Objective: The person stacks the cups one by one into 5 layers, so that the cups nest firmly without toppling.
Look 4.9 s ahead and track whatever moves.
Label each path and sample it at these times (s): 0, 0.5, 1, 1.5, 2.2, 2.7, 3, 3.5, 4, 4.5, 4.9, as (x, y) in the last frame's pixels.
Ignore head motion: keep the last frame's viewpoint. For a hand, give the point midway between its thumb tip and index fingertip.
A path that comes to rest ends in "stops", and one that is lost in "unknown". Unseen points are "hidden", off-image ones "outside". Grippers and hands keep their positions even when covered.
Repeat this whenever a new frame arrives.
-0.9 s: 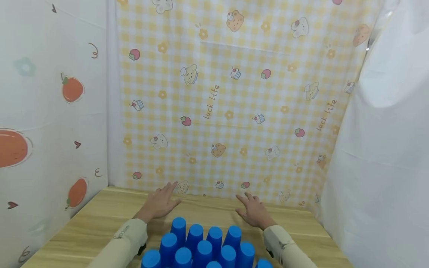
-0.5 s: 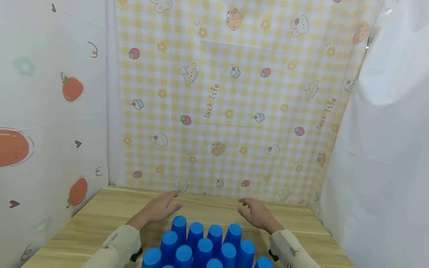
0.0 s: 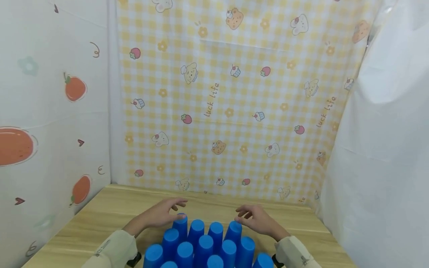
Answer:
blue plastic cup: (180, 227) (180, 227) (180, 226) (179, 221) (184, 205) (188, 203) stops
blue plastic cup: (233, 234) (233, 234) (233, 233) (233, 233) (233, 234) (233, 233) (233, 233) (232, 231) (232, 227) (233, 221) (233, 213)
left hand: (184, 209) (180, 221) (178, 222) (179, 214) (182, 197) (187, 195) (187, 195) (189, 195) (188, 195) (179, 194) (178, 202)
right hand: (233, 217) (233, 228) (233, 231) (233, 230) (233, 231) (233, 231) (233, 231) (233, 228) (232, 221) (233, 213) (232, 206)

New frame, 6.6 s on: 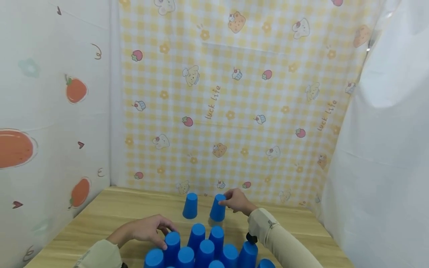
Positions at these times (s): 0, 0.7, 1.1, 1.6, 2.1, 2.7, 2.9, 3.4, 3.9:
blue plastic cup: (218, 208) (215, 206) (212, 206) (210, 207) stops
right hand: (218, 203) (214, 201) (212, 201) (209, 202) (206, 203) (206, 203) (205, 203) (207, 202) (213, 202)

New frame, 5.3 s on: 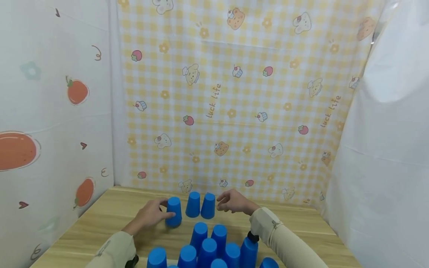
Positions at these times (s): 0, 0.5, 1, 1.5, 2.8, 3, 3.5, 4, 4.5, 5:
blue plastic cup: (174, 212) (174, 206) (175, 203) (176, 203) stops
blue plastic cup: (219, 237) (219, 237) (219, 237) (219, 237) (218, 238) (219, 238) (219, 238) (218, 236) (220, 234) (221, 226)
left hand: (170, 209) (170, 204) (170, 200) (172, 201) (174, 201) (174, 202) (173, 202) (168, 201) (168, 205) (180, 212)
right hand: (214, 207) (217, 215) (217, 223) (218, 227) (218, 232) (218, 232) (218, 232) (219, 231) (220, 226) (221, 218)

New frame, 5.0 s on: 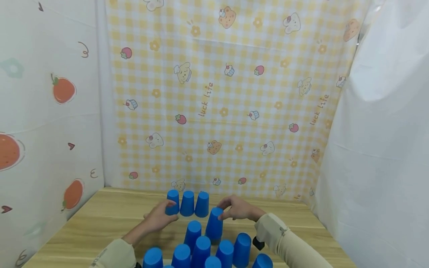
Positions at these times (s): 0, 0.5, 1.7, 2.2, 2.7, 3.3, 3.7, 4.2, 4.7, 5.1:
blue plastic cup: (214, 224) (218, 212) (219, 204) stops
left hand: (173, 212) (184, 221) (194, 231) stops
right hand: (215, 216) (218, 206) (218, 198) (218, 199) (217, 200) (216, 200) (216, 201) (217, 201) (219, 200) (225, 202)

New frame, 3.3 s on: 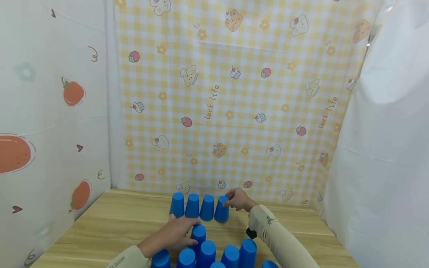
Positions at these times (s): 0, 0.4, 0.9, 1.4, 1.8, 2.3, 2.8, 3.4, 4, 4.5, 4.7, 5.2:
blue plastic cup: (247, 255) (247, 255) (247, 255) (247, 255) (247, 255) (247, 255) (247, 255) (247, 255) (248, 256) (245, 244) (243, 237) (240, 222)
right hand: (222, 203) (221, 204) (222, 205) (224, 204) (230, 206) (236, 216) (243, 223) (250, 244) (248, 252) (246, 238) (244, 231) (243, 217)

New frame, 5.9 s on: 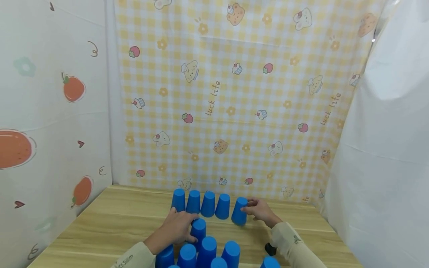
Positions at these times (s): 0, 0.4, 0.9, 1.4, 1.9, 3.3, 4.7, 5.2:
blue plastic cup: (198, 232) (198, 232) (198, 232) (198, 232) (198, 231) (197, 225) (187, 199) (185, 193)
left hand: (196, 235) (196, 235) (196, 235) (196, 235) (196, 235) (196, 225) (183, 196) (180, 191)
right hand: (241, 206) (239, 206) (237, 205) (238, 206) (240, 206) (232, 231) (230, 249) (230, 253)

